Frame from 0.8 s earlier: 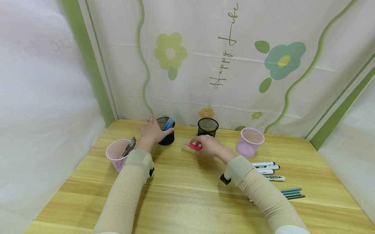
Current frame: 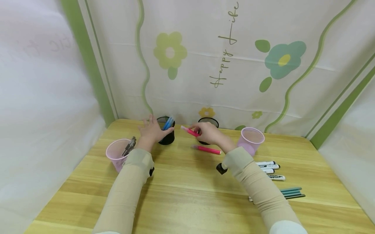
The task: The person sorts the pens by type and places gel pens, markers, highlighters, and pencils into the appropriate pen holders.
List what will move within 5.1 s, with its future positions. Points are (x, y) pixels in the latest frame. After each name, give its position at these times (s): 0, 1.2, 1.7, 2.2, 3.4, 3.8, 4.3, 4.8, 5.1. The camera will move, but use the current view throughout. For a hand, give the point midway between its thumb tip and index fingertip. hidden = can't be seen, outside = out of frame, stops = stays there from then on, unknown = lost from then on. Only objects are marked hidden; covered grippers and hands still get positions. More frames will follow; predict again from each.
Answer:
pink highlighter pen: (191, 132) (183, 114) (178, 113) (172, 123) (169, 129) stops
right hand: (193, 133) (183, 109) (180, 108) (176, 113) (180, 118) (183, 124) (188, 134) (191, 142) (196, 145)

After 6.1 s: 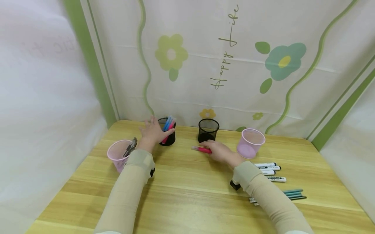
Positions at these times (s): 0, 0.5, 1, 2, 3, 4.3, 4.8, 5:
pink highlighter pen: (206, 150) (204, 150) (203, 150) (202, 144) (194, 135) (182, 115) (176, 114) (174, 116)
right hand: (203, 151) (203, 151) (202, 151) (202, 145) (195, 136) (184, 111) (179, 109) (178, 111)

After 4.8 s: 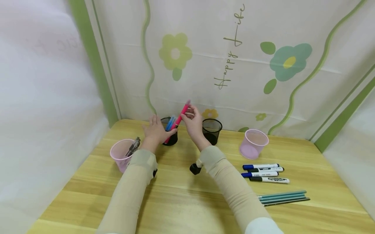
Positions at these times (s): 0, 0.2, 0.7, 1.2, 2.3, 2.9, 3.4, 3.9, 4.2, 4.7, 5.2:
pink highlighter pen: (182, 114) (180, 117) (174, 128) (174, 132) stops
right hand: (183, 109) (181, 111) (178, 115) (181, 118) (189, 123) (193, 122) (201, 124) (215, 132) (223, 138) (234, 148) (243, 158)

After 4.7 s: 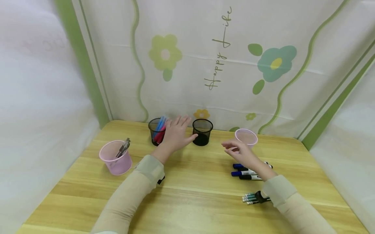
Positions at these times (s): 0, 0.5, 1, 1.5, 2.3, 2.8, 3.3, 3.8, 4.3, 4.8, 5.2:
white marker with blue cap: (244, 166) (244, 166) (244, 166) (244, 166) (252, 164) (253, 163) (252, 162) (249, 160) (245, 157) (241, 153) (238, 148)
left hand: (194, 127) (196, 126) (198, 126) (201, 125) stops
right hand: (224, 148) (232, 157) (240, 162) (246, 164) (249, 164) (247, 165) (246, 165) (245, 163) (240, 160) (237, 155) (234, 147)

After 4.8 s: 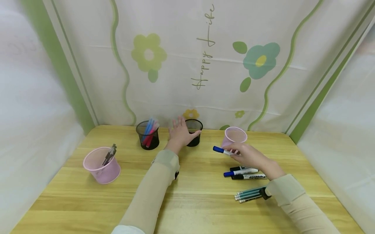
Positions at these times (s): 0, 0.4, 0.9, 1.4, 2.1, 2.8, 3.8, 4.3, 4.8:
white marker with blue cap: (229, 153) (226, 147) (223, 138) (221, 121) (210, 115) (204, 121) (194, 127) stops
right hand: (227, 154) (224, 146) (221, 135) (223, 118) (212, 114) (206, 118) (211, 118) (212, 120) (216, 125)

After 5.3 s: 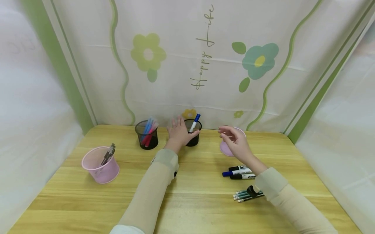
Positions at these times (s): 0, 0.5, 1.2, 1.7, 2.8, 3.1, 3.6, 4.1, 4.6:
white marker with black cap: (241, 168) (241, 168) (241, 168) (241, 168) (244, 167) (244, 166) (244, 163) (242, 161) (241, 158)
right hand: (221, 132) (229, 143) (231, 159) (237, 164) (243, 167) (243, 166) (243, 164) (241, 162) (241, 159)

